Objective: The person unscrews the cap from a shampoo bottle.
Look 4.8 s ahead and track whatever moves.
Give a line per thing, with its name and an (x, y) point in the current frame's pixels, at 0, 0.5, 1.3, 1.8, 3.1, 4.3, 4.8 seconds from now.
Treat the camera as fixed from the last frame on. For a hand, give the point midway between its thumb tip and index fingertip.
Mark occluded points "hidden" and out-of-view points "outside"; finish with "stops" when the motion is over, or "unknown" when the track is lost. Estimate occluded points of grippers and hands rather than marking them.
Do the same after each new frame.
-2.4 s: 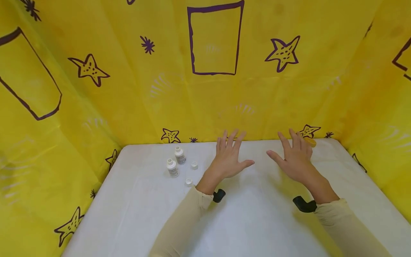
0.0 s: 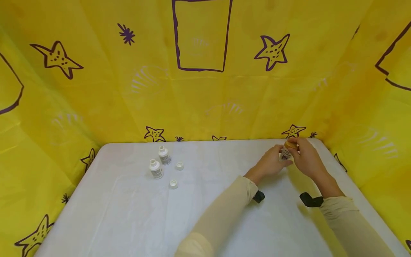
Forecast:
white labeled shampoo bottle: (284, 155) (279, 154) (262, 153) (250, 152) (223, 166) (221, 170) (220, 170)
orange bottle cap: (290, 145) (283, 144) (263, 143) (251, 143) (225, 153) (224, 158) (223, 159)
left hand: (288, 154) (284, 157) (264, 151) (252, 154) (227, 164) (224, 174) (224, 172)
right hand: (289, 144) (281, 144) (262, 142) (249, 143) (222, 156) (220, 159) (221, 159)

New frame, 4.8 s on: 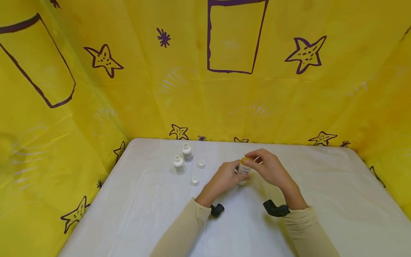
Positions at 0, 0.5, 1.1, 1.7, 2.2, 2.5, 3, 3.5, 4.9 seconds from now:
right hand: (244, 161) (243, 162) (246, 166) stops

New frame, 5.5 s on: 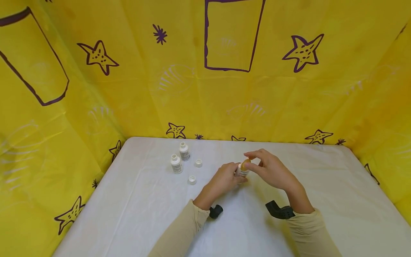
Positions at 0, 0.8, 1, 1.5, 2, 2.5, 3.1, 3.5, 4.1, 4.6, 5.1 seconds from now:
white labeled shampoo bottle: (242, 171) (242, 172) (243, 172) (243, 171) (241, 167) (242, 165) (244, 167) (244, 168) (243, 165) (240, 155) (239, 138)
orange bottle cap: (246, 164) (246, 164) (247, 164) (247, 164) (249, 159) (249, 158) (253, 160) (252, 161) (252, 159) (265, 151) (260, 143)
left hand: (244, 179) (242, 180) (243, 179) (244, 178) (245, 175) (246, 170) (249, 172) (248, 173) (246, 169) (244, 158) (242, 139)
right hand: (243, 163) (243, 166) (243, 164) (246, 161) (244, 162) (245, 157) (254, 156) (249, 160) (249, 159) (262, 151) (257, 143)

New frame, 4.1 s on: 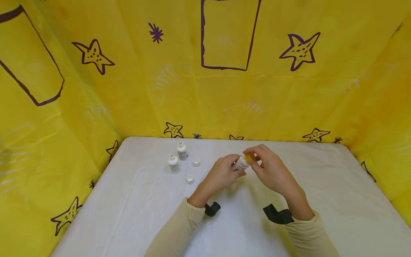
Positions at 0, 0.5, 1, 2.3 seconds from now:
white labeled shampoo bottle: (240, 164) (238, 154) (237, 137) (230, 141)
orange bottle cap: (249, 158) (262, 150) (257, 142) (246, 152)
left hand: (244, 168) (241, 158) (240, 139) (231, 142)
right hand: (246, 159) (259, 151) (254, 142) (243, 154)

